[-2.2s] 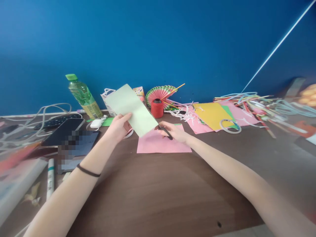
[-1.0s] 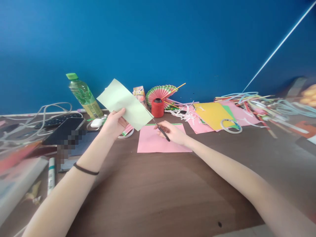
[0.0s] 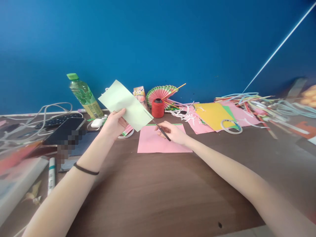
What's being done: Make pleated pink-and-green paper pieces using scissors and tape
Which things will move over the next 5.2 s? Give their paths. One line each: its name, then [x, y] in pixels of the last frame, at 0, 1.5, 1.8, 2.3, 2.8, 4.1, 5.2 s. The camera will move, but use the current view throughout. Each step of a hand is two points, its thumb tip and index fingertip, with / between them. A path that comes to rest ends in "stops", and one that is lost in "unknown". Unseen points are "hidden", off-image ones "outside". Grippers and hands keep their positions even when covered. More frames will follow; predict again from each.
light green paper sheet: [126, 105] [126, 106] [126, 106] [132, 109] [137, 113] [138, 113] [142, 119]
left hand: [125, 109]/[127, 104] [126, 109]/[126, 102] [126, 109]/[127, 103] [131, 113]/[134, 109] [137, 116]/[139, 111] [137, 116]/[139, 111] [142, 121]/[145, 116]

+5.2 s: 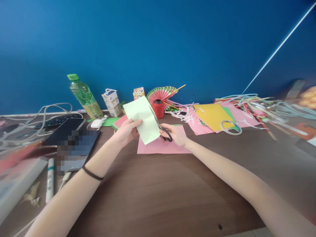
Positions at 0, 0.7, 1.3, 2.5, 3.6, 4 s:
light green paper sheet: [143, 120] [147, 124] [147, 123] [149, 128] [150, 129] [151, 131]
left hand: [143, 121]/[146, 117] [146, 125]/[150, 121] [147, 125]/[151, 121] [145, 122]/[146, 119] [147, 124]/[149, 121] [149, 126]/[150, 123]

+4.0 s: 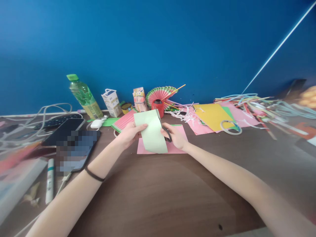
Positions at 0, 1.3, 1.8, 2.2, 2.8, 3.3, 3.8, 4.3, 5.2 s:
light green paper sheet: [151, 131] [150, 136] [146, 138] [149, 138] [147, 125] [151, 129] [153, 130] stops
left hand: [149, 126]/[150, 123] [145, 123]/[153, 124] [149, 129]/[151, 126] [147, 126]/[146, 127] [141, 120]/[141, 111] [146, 124]/[148, 118] stops

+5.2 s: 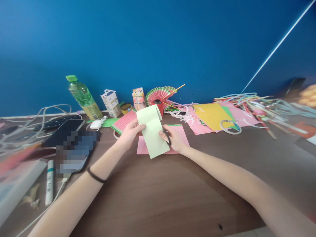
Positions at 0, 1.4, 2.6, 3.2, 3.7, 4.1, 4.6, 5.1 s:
light green paper sheet: [153, 131] [134, 130] hidden [129, 137] [129, 136] [128, 136] [128, 136] [126, 127]
black-handled scissors: [163, 128] [161, 131] [158, 135] stops
left hand: [147, 125]/[149, 119] [134, 119]/[134, 113] unknown
right hand: [157, 133]/[161, 134] [158, 136]/[160, 138] [156, 142]/[159, 142] [156, 143]/[160, 143] [156, 143]/[160, 143] [156, 143]/[161, 143] [156, 145]/[160, 144] [157, 140]/[159, 141]

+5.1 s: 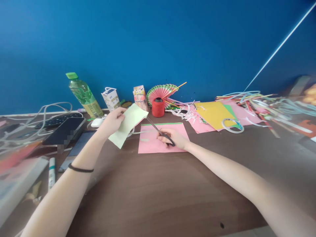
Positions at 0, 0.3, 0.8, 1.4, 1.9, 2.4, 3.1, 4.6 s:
light green paper sheet: [127, 125] [120, 118] [118, 119] [114, 122] [110, 129] stops
black-handled scissors: [160, 132] [161, 129] [165, 128] [176, 123] [180, 127] stops
thin light green paper strip: [141, 132] [141, 132] [141, 132] [141, 132] [158, 139] [158, 139] [164, 139] [165, 144]
flat pink sheet with green edge: [160, 142] [160, 142] [160, 142] [160, 142] [170, 141] stops
left hand: [124, 116]/[127, 113] [114, 115]/[108, 103] [115, 122]/[117, 116] [117, 124]/[116, 117] [152, 139]/[154, 137] [151, 139]/[153, 136] [151, 139]/[155, 131] [147, 142]/[152, 135]
right hand: [157, 138]/[160, 139] [158, 137]/[159, 134] [159, 131]/[161, 124] [176, 131]/[175, 124] [187, 134]/[180, 124] [165, 131]/[165, 132] [176, 139]/[180, 135] [182, 143]/[188, 137]

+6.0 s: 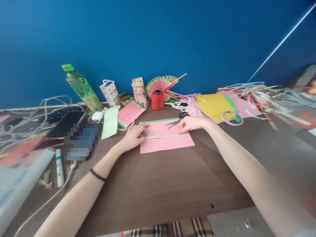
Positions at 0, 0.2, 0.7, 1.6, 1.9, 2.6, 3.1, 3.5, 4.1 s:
white tape roll: [123, 127] [123, 127] [123, 127] [123, 127] [125, 124] [128, 116] [124, 109] [153, 122] [154, 126]
pleated pink paper with green edges: [130, 114] [130, 114] [130, 114] [130, 114] [130, 114] [130, 102] [133, 113] stops
left hand: [143, 138]/[146, 137] [143, 138]/[145, 138] [144, 139]/[144, 139] [141, 136]/[143, 135] [132, 128]/[136, 125] [122, 116]/[123, 116] [125, 113]/[123, 110] [150, 128]/[152, 122] [148, 133]/[158, 122]
right hand: [180, 135]/[187, 130] [180, 134]/[187, 130] [180, 134]/[186, 130] [179, 133]/[186, 131] [177, 130]/[185, 133] [176, 128]/[185, 132] [176, 128]/[185, 131] [166, 113]/[161, 108] [163, 119]/[167, 120]

